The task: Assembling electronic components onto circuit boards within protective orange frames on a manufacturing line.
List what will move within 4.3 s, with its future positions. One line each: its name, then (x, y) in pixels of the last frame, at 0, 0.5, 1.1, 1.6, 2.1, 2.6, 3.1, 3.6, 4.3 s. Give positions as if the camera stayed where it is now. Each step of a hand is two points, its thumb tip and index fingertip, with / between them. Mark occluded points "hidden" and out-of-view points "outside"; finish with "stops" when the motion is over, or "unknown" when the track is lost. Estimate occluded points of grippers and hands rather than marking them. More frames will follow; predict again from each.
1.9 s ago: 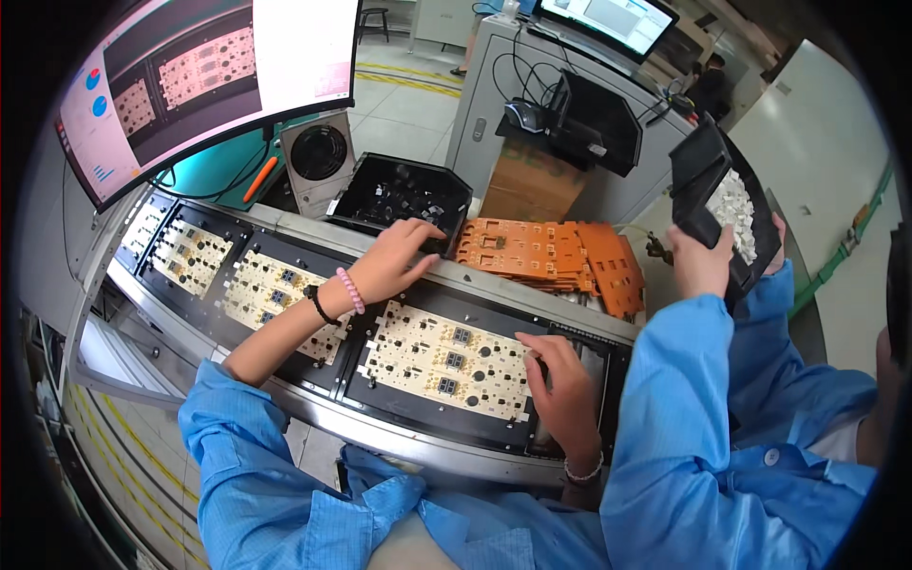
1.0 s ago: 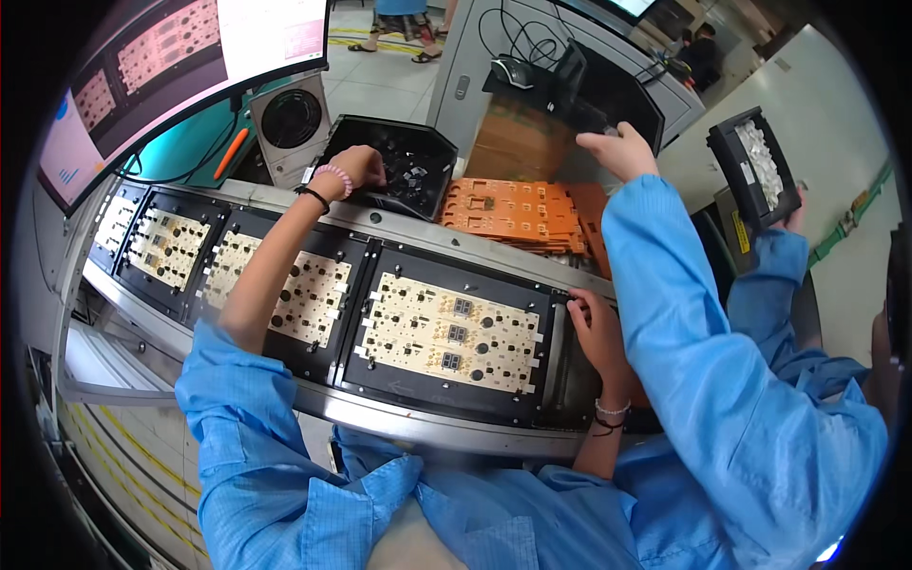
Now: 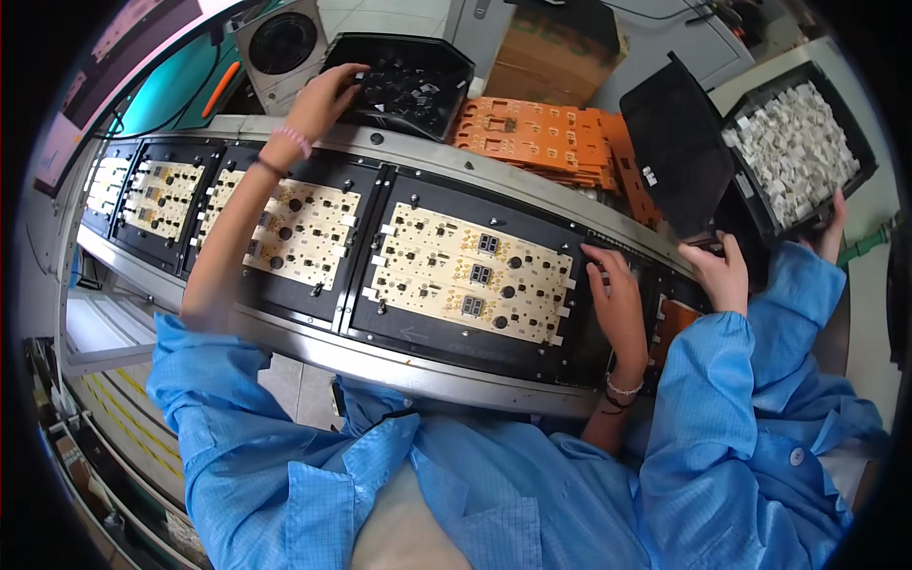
orange perforated cover plate: (523, 134) (523, 134) (523, 134) (523, 134) (523, 134) (523, 134) (523, 134) (491, 117) (508, 118)
left hand: (356, 87)/(363, 68) (406, 276)/(399, 222) (393, 321)/(388, 252) (380, 354)/(377, 283) (379, 347)/(385, 288) (475, 380)/(481, 313) (465, 372)/(479, 314) (330, 290)/(355, 276) (354, 334)/(374, 327)
right hand: (592, 264)/(586, 248) (578, 316)/(575, 277) (568, 325)/(597, 303) (570, 365)/(582, 336) (590, 325)/(614, 308) (637, 208)/(655, 209) (514, 260)/(500, 246) (509, 153)/(515, 85) (547, 165)/(563, 96)

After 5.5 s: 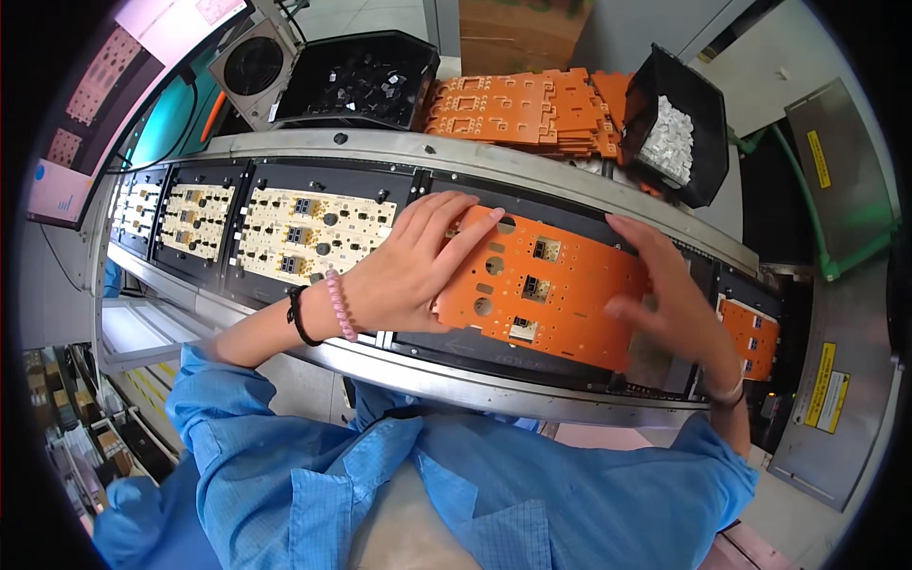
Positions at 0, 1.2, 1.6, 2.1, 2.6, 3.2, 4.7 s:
orange perforated cover plate: (542, 288) (498, 182) (510, 280) (521, 284) stops
left hand: (459, 318)/(497, 211) (377, 210)/(387, 158) (431, 259)/(417, 201) (458, 354)/(472, 280) (439, 341)/(442, 290) (429, 337)/(422, 321) (445, 324)/(482, 220)
right hand: (607, 307)/(603, 230) (604, 289)/(610, 223) (571, 357)/(575, 264) (577, 354)/(576, 274) (583, 359)/(600, 275) (602, 368)/(614, 364) (577, 358)/(598, 252)

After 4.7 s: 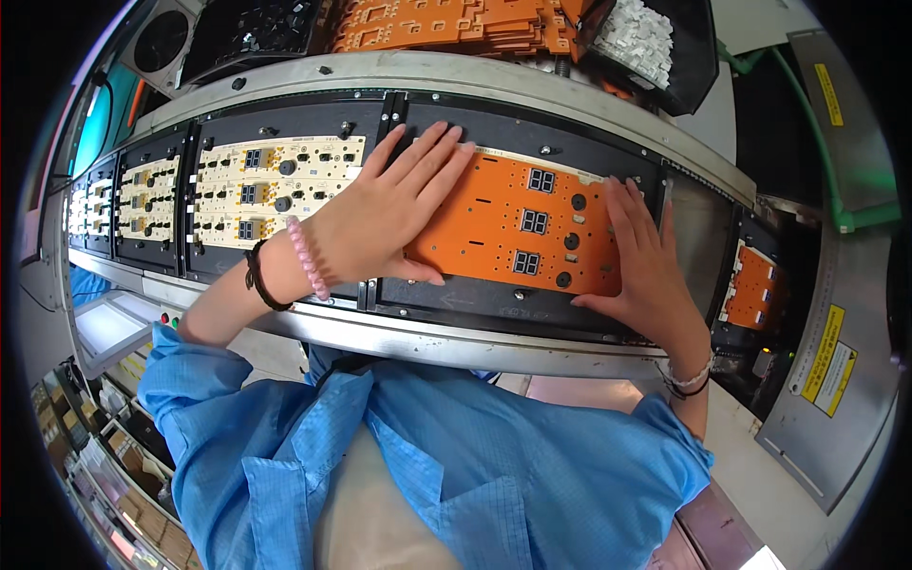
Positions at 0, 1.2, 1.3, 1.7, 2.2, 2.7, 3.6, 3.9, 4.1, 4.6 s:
left hand: (432, 271)/(469, 146) (410, 273)/(443, 157) (412, 277)/(450, 156) (442, 274)/(494, 165) (434, 274)/(489, 161) (442, 271)/(497, 161) (427, 278)/(444, 151) (419, 278)/(442, 153) (418, 272)/(454, 147) (411, 278)/(454, 152)
right hand: (583, 299)/(609, 183) (594, 301)/(606, 185) (598, 299)/(615, 183) (599, 295)/(618, 187) (598, 299)/(614, 190) (603, 298)/(637, 200) (605, 298)/(639, 203) (612, 296)/(639, 201) (598, 300)/(618, 190) (591, 301)/(598, 181)

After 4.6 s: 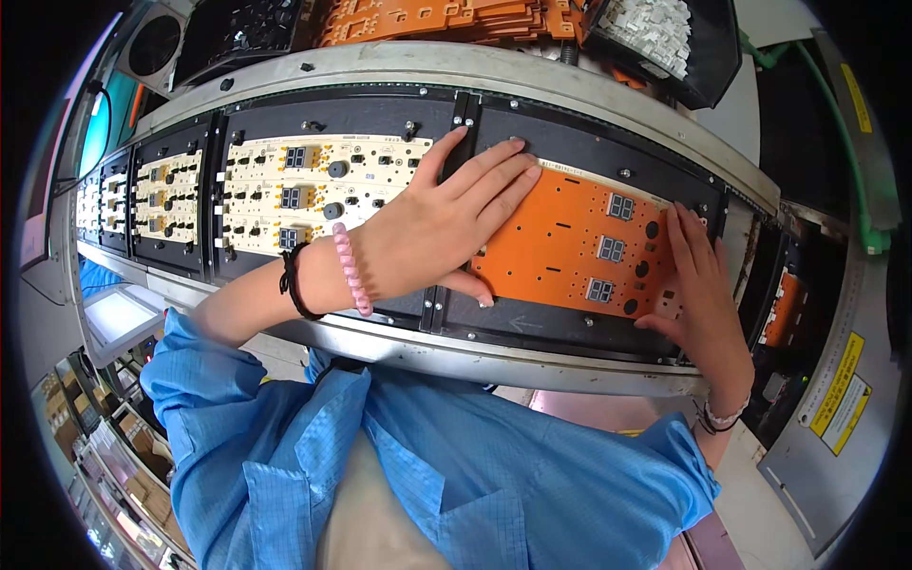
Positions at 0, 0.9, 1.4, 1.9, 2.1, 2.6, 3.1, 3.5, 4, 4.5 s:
orange perforated cover plate: (589, 244) (581, 238) (585, 240) (586, 241) (585, 243) (585, 240) (585, 238) (581, 244) (593, 253) (593, 262)
right hand: (648, 324)/(670, 208) (571, 235)/(575, 224) (579, 237)/(582, 226) (587, 234)/(585, 215) (587, 232)/(586, 219) (593, 270)/(574, 219) (580, 260)/(592, 186) (667, 269)/(651, 210) (639, 294)/(621, 247) (641, 328)/(633, 294)

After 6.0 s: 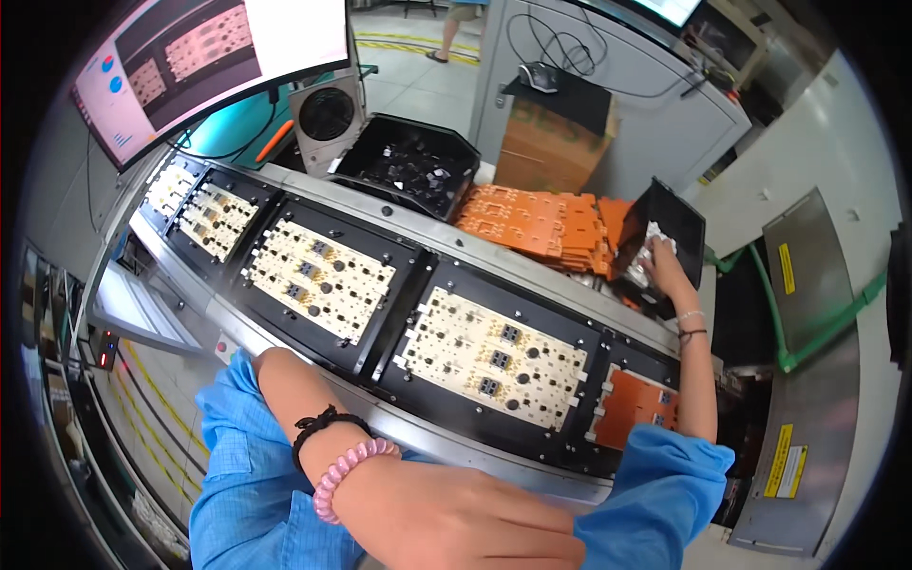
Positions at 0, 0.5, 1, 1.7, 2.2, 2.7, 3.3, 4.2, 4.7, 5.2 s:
small white connector: hidden (652, 254) (655, 266) (562, 422) (561, 424) (572, 429) stops
small black electronic component: hidden hidden hidden (411, 220) (451, 300) (492, 319) (489, 314) hidden hidden hidden
small black electronic component: hidden hidden hidden hidden hidden hidden hidden hidden (402, 167) (488, 308)
left hand: outside/(565, 560) (491, 480)/(519, 482) (381, 179)/(379, 174) (400, 212)/(404, 210) (441, 301)/(442, 293) (486, 322)/(487, 316) (476, 318)/(478, 313) (413, 241)/(419, 237) (369, 175)/(368, 172) (356, 169)/(358, 164)
right hand: (640, 261)/(647, 243) (652, 258)/(653, 249) (650, 271)/(654, 263) (566, 433)/(573, 422) (564, 436)/(566, 428) (607, 426)/(608, 417) (628, 383)/(624, 373) (408, 174)/(409, 166) (402, 164)/(405, 164) (492, 315)/(497, 307)

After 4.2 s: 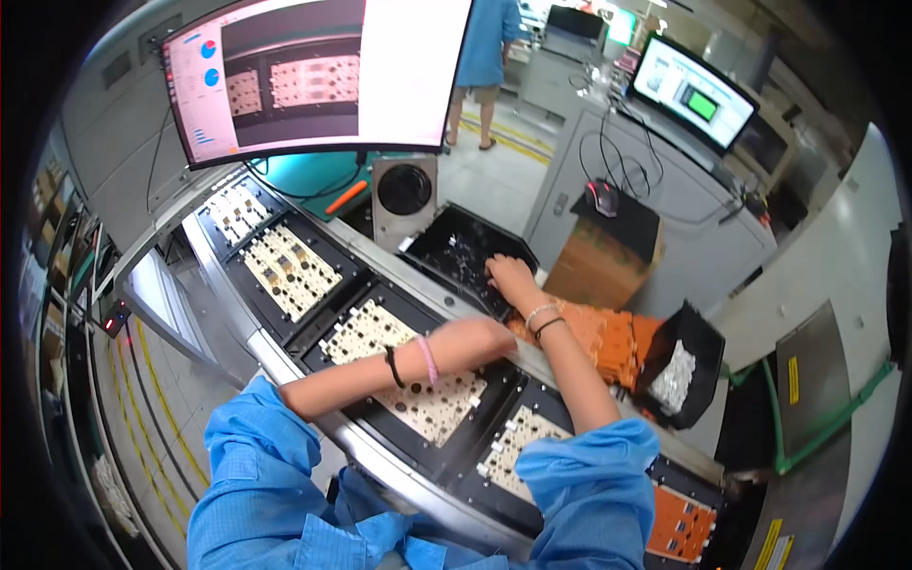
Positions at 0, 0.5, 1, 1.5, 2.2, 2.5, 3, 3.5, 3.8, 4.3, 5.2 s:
small black electronic component: hidden (496, 278) (567, 425) (548, 455) (555, 457) stops
small black electronic component: hidden hidden hidden (446, 236) (542, 479) (540, 477) (540, 478) (540, 478) (540, 478) (540, 478) hidden
left hand: (503, 354)/(507, 350) (450, 270)/(449, 266) (439, 260)/(442, 255) (438, 236)/(443, 232) (536, 479)/(543, 472) (534, 477)/(540, 473) (500, 452)/(522, 416) (495, 463)/(516, 423) (473, 478)/(503, 444) (464, 505)/(490, 465) (519, 536)/(562, 506)
right hand: (490, 279)/(492, 272) (496, 274)/(497, 274) (566, 430)/(570, 424) (551, 461)/(557, 456) (604, 462)/(603, 452) (612, 471)/(610, 461) (655, 502)/(652, 484) (645, 518)/(636, 488) (629, 534)/(620, 507) (625, 555)/(612, 533) (602, 484)/(590, 457)

